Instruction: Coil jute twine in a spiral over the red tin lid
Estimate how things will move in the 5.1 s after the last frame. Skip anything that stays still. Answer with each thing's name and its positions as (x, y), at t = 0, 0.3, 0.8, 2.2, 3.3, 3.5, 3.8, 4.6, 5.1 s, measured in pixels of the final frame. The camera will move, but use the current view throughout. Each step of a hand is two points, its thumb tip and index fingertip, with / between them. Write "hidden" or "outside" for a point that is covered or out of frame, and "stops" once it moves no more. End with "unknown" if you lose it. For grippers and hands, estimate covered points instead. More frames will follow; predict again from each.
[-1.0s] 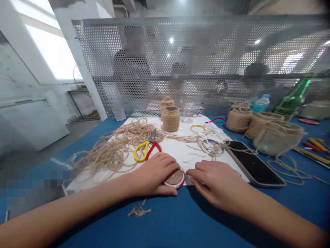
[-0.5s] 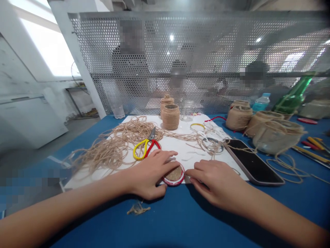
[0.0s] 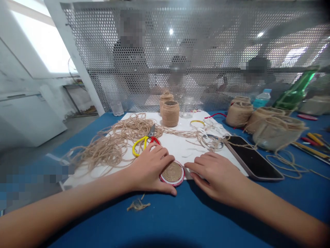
left hand: (177, 194)/(174, 163) (180, 195)/(176, 163) (180, 191)/(178, 164) (179, 185)/(181, 170) (176, 192)/(170, 164) (178, 195)/(170, 164) (178, 194)/(172, 164) (173, 194)/(176, 165) (176, 197)/(173, 168)
right hand: (193, 173)/(186, 170) (193, 174)/(189, 174) (194, 171)/(188, 170) (193, 181)/(188, 181) (192, 176)/(188, 175) (191, 178)/(188, 177) (191, 180)/(188, 179) (191, 176)/(188, 176) (192, 176)/(188, 178)

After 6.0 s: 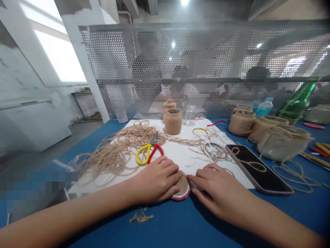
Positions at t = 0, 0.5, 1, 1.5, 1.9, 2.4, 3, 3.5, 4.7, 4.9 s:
red tin lid with coiled twine: (179, 187) (179, 188) (178, 187) (175, 183) stops
left hand: (179, 189)/(183, 177) (179, 189)/(183, 179) (176, 203)/(188, 174) (180, 200)/(179, 175) (181, 201)/(180, 173) (171, 174)/(176, 172) (171, 176)/(178, 172) (171, 177)/(179, 173) (173, 180)/(179, 175) (172, 177)/(181, 171)
right hand: (195, 186)/(190, 187) (195, 188)/(190, 188) (195, 187)/(190, 187) (195, 183)/(191, 184) (195, 187)/(191, 185) (195, 185)/(192, 185) (193, 187)/(191, 187) (195, 185)/(193, 188) (190, 195)/(183, 185) (190, 196)/(183, 186)

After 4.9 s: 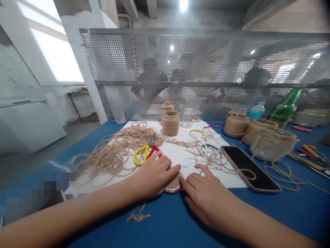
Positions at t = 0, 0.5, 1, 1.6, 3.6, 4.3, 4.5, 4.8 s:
red tin lid with coiled twine: (172, 182) (172, 183) (173, 185) (170, 176) (165, 176) stops
long jute twine strand: (203, 155) (202, 155) (202, 155) (202, 154) (203, 148) (205, 145) stops
left hand: (169, 176)/(177, 170) (163, 193)/(183, 177) (173, 204)/(172, 178) (171, 190)/(172, 164) (171, 195)/(165, 170) (168, 192)/(164, 171) (166, 194)/(165, 169) (167, 194)/(162, 174)
right hand: (186, 194)/(180, 185) (188, 188)/(182, 181) (189, 186)/(184, 183) (196, 180)/(192, 179) (215, 140)/(209, 139) (182, 167)/(175, 167) (185, 170)/(177, 170) (189, 176)/(178, 172)

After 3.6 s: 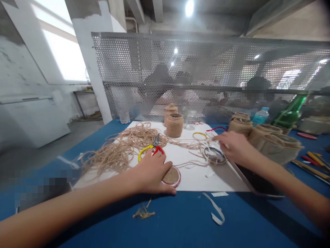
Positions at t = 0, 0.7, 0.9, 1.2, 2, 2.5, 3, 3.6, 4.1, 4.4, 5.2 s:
left hand: (177, 195)/(170, 170) (174, 192)/(170, 171) (172, 193)/(171, 169) (172, 193)/(168, 174) (173, 193)/(173, 172) (172, 193)/(177, 173) (175, 192)/(172, 172) (174, 193)/(176, 173) (175, 192)/(174, 176) stops
right hand: (220, 143)/(214, 142) (187, 168)/(180, 168) (190, 171)/(182, 171) (194, 178)/(183, 173) (194, 185)/(184, 182) (195, 182)/(187, 182) (198, 179)/(187, 176) (195, 183)/(186, 179) (193, 185)/(184, 180) (192, 188)/(189, 192) (192, 188)/(185, 194)

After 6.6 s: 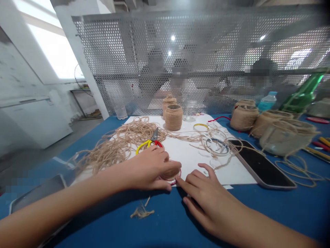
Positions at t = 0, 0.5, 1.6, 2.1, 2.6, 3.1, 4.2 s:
left hand: (173, 190)/(176, 171) (165, 169)/(173, 169) (184, 197)/(172, 166) (177, 194)/(186, 160) (183, 191)/(177, 153) (184, 192)/(177, 156) (182, 202)/(175, 169)
right hand: (186, 198)/(177, 187) (187, 196)/(181, 191) (196, 177)/(191, 177) (196, 174)/(191, 176) (202, 168)/(205, 169) unknown

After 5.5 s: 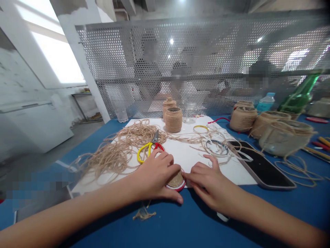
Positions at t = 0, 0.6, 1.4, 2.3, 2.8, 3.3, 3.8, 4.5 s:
left hand: (186, 204)/(177, 175) (173, 189)/(178, 172) (184, 197)/(178, 172) (183, 195)/(186, 173) (169, 193)/(185, 172) (181, 197)/(172, 172) (181, 200)/(174, 171) (183, 187)/(181, 173)
right hand: (194, 182)/(188, 187) (195, 180)/(186, 178) (197, 185)/(193, 187) (201, 188)/(191, 186) (203, 183)/(193, 184) (201, 183)/(193, 184) (199, 186)/(193, 188) (194, 184)/(189, 184)

